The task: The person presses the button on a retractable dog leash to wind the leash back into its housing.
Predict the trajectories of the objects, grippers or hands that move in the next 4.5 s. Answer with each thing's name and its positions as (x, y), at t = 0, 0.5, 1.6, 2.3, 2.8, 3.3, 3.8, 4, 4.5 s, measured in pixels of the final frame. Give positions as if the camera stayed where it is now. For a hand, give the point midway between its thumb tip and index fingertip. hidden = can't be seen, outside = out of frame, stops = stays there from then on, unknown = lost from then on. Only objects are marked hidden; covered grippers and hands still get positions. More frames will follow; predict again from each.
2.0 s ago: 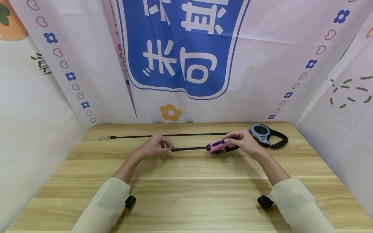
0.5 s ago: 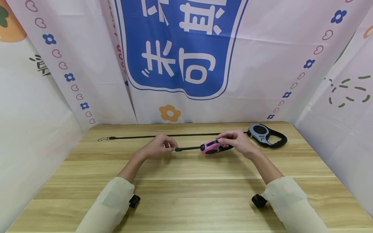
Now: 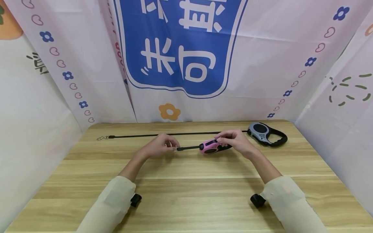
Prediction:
pink retractable dog leash: (214, 146) (211, 146) (207, 147) (206, 147) (206, 147) (206, 147) (206, 148) (205, 149) (204, 150)
left hand: (173, 148) (174, 148) (178, 148) (180, 149) (180, 148) (180, 150) (181, 150) stops
right hand: (212, 139) (209, 139) (206, 139) (203, 139) stops

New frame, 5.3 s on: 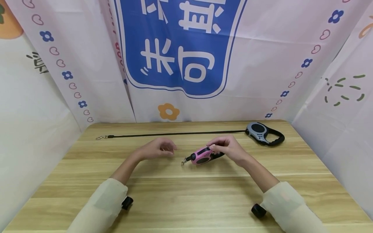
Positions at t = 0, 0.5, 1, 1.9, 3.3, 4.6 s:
pink retractable dog leash: (206, 155) (207, 161) (206, 167) (206, 178) (210, 188) (210, 188)
left hand: (170, 152) (161, 152) (158, 152) (154, 153) (150, 153) (145, 149)
right hand: (204, 146) (206, 152) (205, 158) (207, 175) (212, 190) (213, 175)

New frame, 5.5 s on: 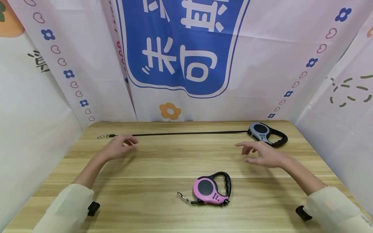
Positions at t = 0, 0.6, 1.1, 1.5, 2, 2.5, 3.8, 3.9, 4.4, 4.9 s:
left hand: (133, 144) (126, 143) (121, 140) (114, 136) (110, 135) (110, 137) (100, 145) (99, 146) (98, 146) (95, 141)
right hand: (235, 153) (249, 148) (258, 142) (263, 142) (264, 143) (263, 143) (264, 145) stops

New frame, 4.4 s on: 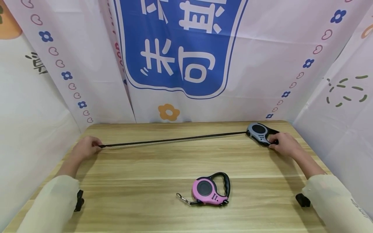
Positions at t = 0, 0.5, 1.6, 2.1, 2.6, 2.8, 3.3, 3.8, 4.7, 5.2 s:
grey retractable dog leash: (264, 134) (264, 134) (264, 132) (264, 130) (265, 128) (266, 129) (268, 133) (272, 136) stops
left hand: (96, 148) (93, 143) (93, 148) (91, 142) (88, 141) (87, 141) (86, 142) stops
right hand: (264, 145) (265, 144) (266, 137) (268, 132) (269, 128) (271, 127) (274, 126) (276, 124) (271, 125) (270, 125)

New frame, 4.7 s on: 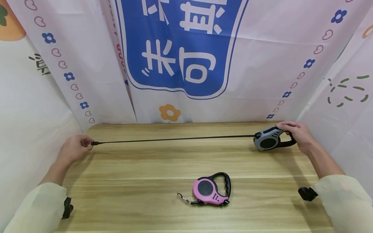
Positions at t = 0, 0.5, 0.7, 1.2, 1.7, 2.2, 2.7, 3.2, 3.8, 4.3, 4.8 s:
grey retractable dog leash: (273, 138) (273, 138) (273, 138) (273, 139) (272, 139) (273, 139) (271, 138) (269, 139) (268, 140) (266, 140) (263, 140)
left hand: (89, 145) (88, 145) (89, 145) (89, 145) (89, 146) (89, 146) (89, 147) (93, 146) (96, 146) (98, 146) (102, 145)
right hand: (271, 125) (271, 125) (271, 125) (271, 125) (270, 125) (271, 126) (272, 127) (268, 126) (266, 126) (264, 126) (263, 126)

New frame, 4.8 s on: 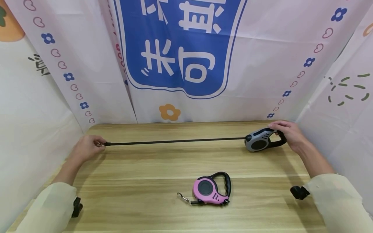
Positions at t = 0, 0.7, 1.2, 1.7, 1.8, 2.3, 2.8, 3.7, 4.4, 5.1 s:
grey retractable dog leash: (263, 140) (262, 140) (262, 140) (262, 140) (262, 140) (260, 140) (259, 140) (258, 139) (256, 139) (254, 139)
left hand: (102, 146) (106, 146) (109, 147) (111, 148) (111, 147) (111, 148) (115, 147) (118, 146) (118, 142) (121, 142)
right hand: (263, 125) (261, 125) (261, 125) (261, 125) (261, 125) (259, 125) (258, 125) (257, 125) (255, 125) (254, 125)

